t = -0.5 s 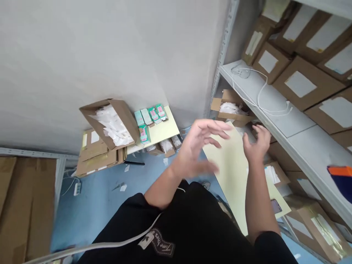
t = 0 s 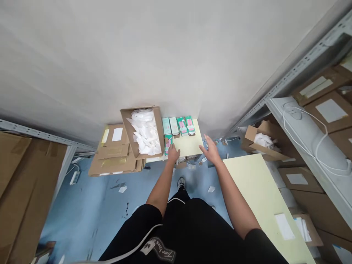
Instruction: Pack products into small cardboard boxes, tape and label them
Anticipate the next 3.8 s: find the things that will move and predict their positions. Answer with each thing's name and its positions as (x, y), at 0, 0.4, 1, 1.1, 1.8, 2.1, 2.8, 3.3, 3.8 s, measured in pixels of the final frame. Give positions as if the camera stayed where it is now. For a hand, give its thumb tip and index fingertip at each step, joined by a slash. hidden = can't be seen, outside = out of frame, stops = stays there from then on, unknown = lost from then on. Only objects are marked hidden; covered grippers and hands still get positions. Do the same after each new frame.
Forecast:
green and pink product box: (168, 144) (171, 144) (177, 150) (178, 149) (235, 158) (269, 185) (266, 186) (269, 184) (271, 185)
left hand: (179, 150)/(174, 143) (176, 157)/(175, 151) unknown
right hand: (200, 146)/(203, 135) (180, 150)/(182, 144) (178, 150)/(179, 149) (180, 150)/(180, 149) (237, 163)/(238, 161) (272, 190)/(273, 189) (263, 190)/(269, 189) (263, 187)/(269, 188) (261, 186)/(269, 186)

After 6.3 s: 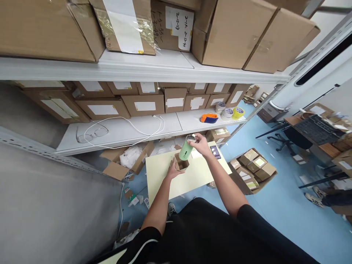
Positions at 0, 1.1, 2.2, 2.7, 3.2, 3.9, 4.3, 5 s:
mint green bottle: (186, 149) (188, 151) (184, 156) (181, 159) (185, 162) hidden hidden hidden
right hand: (188, 141)/(191, 138) (190, 164)/(191, 143) (187, 165)/(194, 146) (186, 161)/(187, 162) unknown

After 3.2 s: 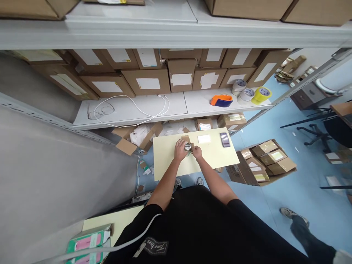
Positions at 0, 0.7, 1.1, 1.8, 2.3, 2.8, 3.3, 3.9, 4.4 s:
orange and blue tape dispenser: (221, 101) (221, 101) (221, 101) (221, 101) (221, 101) (221, 101) (221, 101) (219, 100) (208, 114)
green and pink product box: (188, 148) (185, 149) (186, 150) (187, 150) (176, 145) (159, 141) stops
left hand: (188, 151)/(188, 142) (185, 148)/(182, 143) (186, 154)/(185, 147) (186, 153)/(186, 148) (174, 146)/(170, 140) (157, 142)/(152, 137) (187, 138)/(185, 130) (199, 133)/(197, 126) (190, 138)/(187, 132)

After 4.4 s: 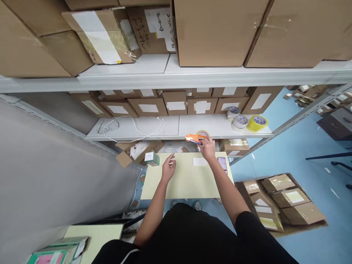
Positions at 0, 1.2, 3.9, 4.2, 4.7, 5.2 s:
orange and blue tape dispenser: (197, 139) (214, 185) stops
left hand: (175, 161)/(174, 154) (159, 174)/(159, 166) unknown
right hand: (199, 145)/(199, 143) (185, 173)/(187, 165) outside outside unknown

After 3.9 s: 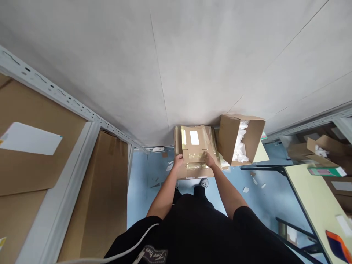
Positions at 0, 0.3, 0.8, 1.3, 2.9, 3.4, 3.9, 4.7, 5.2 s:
small brown cardboard box with white label: (194, 144) (198, 145) (243, 149) (349, 208) (349, 197) outside outside (344, 194) (344, 195)
right hand: (203, 158)/(204, 151) (205, 155)/(207, 149) (260, 171)/(261, 162) outside (334, 207)/(336, 204) outside outside (346, 204)/(351, 202) (348, 207)/outside

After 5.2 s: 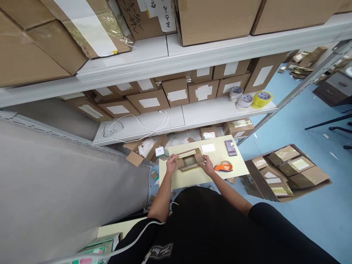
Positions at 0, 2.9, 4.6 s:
orange and blue tape dispenser: (224, 166) (195, 163) (191, 160)
small brown cardboard box with white label: (189, 160) (197, 167) (192, 169)
left hand: (177, 160)/(178, 156) (184, 159)/(180, 157) (178, 160)/(178, 162)
right hand: (198, 163)/(201, 154) (196, 166)/(196, 160) (188, 163)/(192, 160)

